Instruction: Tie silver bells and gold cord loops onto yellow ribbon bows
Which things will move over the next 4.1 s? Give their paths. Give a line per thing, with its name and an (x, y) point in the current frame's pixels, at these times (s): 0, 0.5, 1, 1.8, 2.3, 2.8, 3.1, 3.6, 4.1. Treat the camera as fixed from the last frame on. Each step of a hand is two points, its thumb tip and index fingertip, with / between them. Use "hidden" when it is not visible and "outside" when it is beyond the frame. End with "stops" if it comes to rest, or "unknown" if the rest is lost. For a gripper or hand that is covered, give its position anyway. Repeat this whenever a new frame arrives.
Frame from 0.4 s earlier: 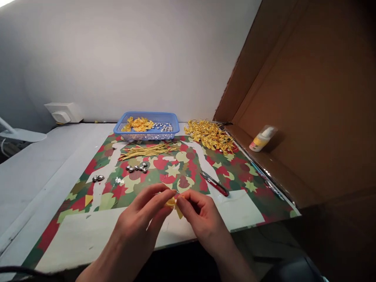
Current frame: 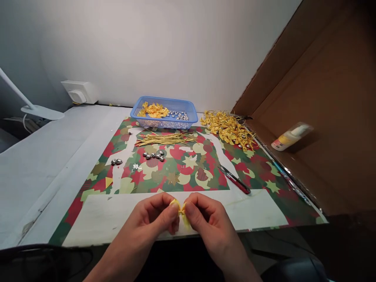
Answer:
yellow ribbon bow: (182, 211) (169, 200) (173, 198) (171, 199) (174, 202) (173, 204) stops
left hand: (180, 202)/(178, 219) (168, 194)/(166, 210) (169, 194)/(169, 188) (164, 196)/(165, 193) (166, 198)/(169, 197) (167, 197)/(170, 198) (165, 197)/(169, 198) (167, 197)/(171, 201) (169, 198)/(171, 204)
right hand: (183, 200)/(184, 222) (172, 195)/(172, 212) (175, 194)/(174, 209) (180, 196)/(175, 198) (181, 201)/(165, 204) (182, 203)/(165, 205) (182, 202)/(165, 204) (182, 203)/(165, 205) (181, 204)/(167, 211)

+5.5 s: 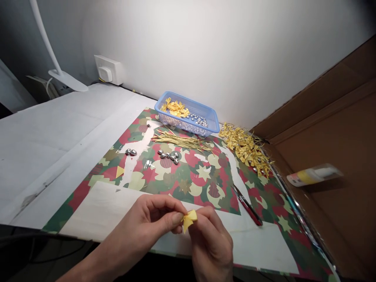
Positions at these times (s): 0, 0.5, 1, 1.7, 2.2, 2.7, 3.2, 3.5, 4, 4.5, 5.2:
left hand: (187, 213)/(189, 221) (187, 212)/(191, 219) (186, 212)/(189, 221) (187, 213)/(192, 217) (185, 215)/(190, 222) (184, 214)/(189, 223) (183, 213)/(188, 220) (184, 213)/(189, 222) (183, 209)/(189, 215) (186, 214)/(188, 219) (185, 210)/(184, 203)
right hand: (193, 220)/(180, 223) (193, 221)/(179, 224) (193, 221)/(184, 231) (192, 218)/(186, 217) (195, 222)/(185, 218) (194, 220)/(184, 219) (193, 221)/(183, 217) (192, 220)/(185, 218) (211, 211)/(208, 200) (195, 219)/(198, 197) (194, 262)/(180, 272)

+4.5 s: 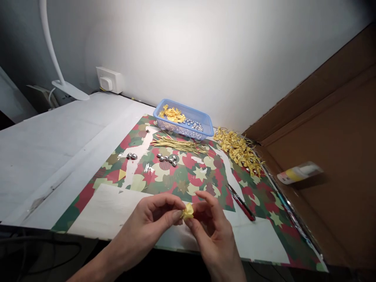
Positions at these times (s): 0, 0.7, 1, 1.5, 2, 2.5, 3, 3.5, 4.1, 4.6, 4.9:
yellow ribbon bow: (188, 211) (188, 210) (186, 206) (188, 209) (182, 204) (184, 206) (189, 206) (182, 205) stops
small silver bell: hidden hidden hidden hidden hidden hidden (172, 185) (174, 205) (182, 221) (182, 222) (181, 227)
thin gold cord with needle: hidden (185, 238) (220, 237) (227, 223) (205, 221) (185, 220) (189, 221) (204, 221) (223, 220) (219, 217) (217, 215)
left hand: (185, 209)/(187, 214) (184, 206)/(183, 200) (182, 203)/(179, 197) (182, 205)/(184, 195) (182, 204)/(183, 198) (168, 154)/(168, 149) (175, 181)/(174, 178) (181, 206)/(175, 199) (189, 222)/(183, 216) (181, 224)/(187, 217) (173, 228)/(187, 225)
right hand: (193, 215)/(196, 195) (193, 248)/(181, 256) unknown

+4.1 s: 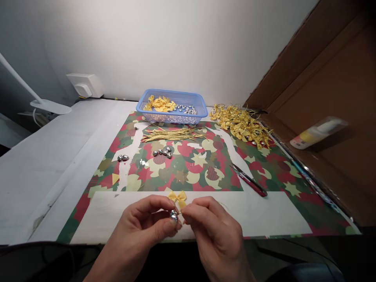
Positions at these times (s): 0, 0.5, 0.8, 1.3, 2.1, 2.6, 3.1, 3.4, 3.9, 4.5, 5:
yellow ribbon bow: (177, 198) (177, 198) (177, 198) (179, 201) (181, 211) (168, 207) (169, 215) (166, 224) (159, 216) (160, 219) (182, 220)
small silver bell: (174, 215) (178, 215) (178, 220) (177, 202) (178, 209) (164, 210) (165, 219) (166, 230) (154, 216) (155, 217) (171, 223)
thin gold cord with needle: (222, 205) (217, 203) (216, 201) (218, 219) (204, 210) (185, 211) (197, 213) (213, 196) (209, 198) (218, 196) (201, 211)
left hand: (181, 215)/(175, 210) (178, 217)/(181, 210) (172, 221)/(183, 217) (174, 200)/(179, 200) (172, 208)/(178, 207) (166, 212)/(169, 210) (169, 215)/(168, 219) (169, 226)/(165, 226) (164, 213)/(159, 213) (167, 217)/(158, 219) (176, 222)/(177, 224)

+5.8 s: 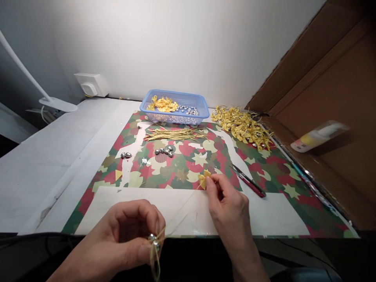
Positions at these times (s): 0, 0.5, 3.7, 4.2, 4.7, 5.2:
yellow ribbon bow: (204, 179) (222, 171) (164, 201) (157, 194) (162, 195) (162, 203)
small silver bell: (154, 240) (145, 233) (159, 206) (153, 199) (159, 202) (159, 211)
thin gold cord with needle: (176, 217) (169, 214) (232, 216) (252, 205) (229, 201) (220, 194)
left hand: (160, 247)/(154, 236) (147, 237)/(144, 229) (167, 199)/(155, 203) (159, 194)/(153, 197) (163, 199)/(158, 201) (156, 210)/(158, 209)
right hand: (210, 179)/(208, 185) (228, 172)/(226, 175) unknown

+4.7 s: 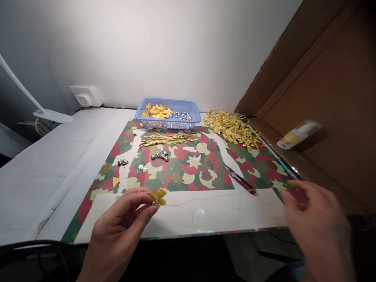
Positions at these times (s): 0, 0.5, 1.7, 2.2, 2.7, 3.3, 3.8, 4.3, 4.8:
yellow ribbon bow: (158, 197) (158, 205) (151, 215) (162, 226) (169, 227) (172, 229) (167, 215) (164, 220) (163, 221)
small silver bell: (155, 204) (155, 212) (147, 218) (155, 225) (165, 232) (170, 241) (161, 229) (156, 237) (156, 238)
thin gold cord with needle: (220, 198) (211, 192) (246, 196) (245, 218) (201, 233) (177, 224) (173, 234) (168, 234) (168, 234)
left hand: (159, 200)/(155, 202) (153, 211)/(154, 209) (151, 205)/(150, 207) (160, 221)/(160, 214) (170, 229)/(163, 208) (174, 220)/(175, 225) (166, 208)/(166, 218) (163, 214)/(162, 222) (161, 215)/(161, 221)
right hand: (272, 189)/(274, 181) (173, 218)/(165, 231) unknown

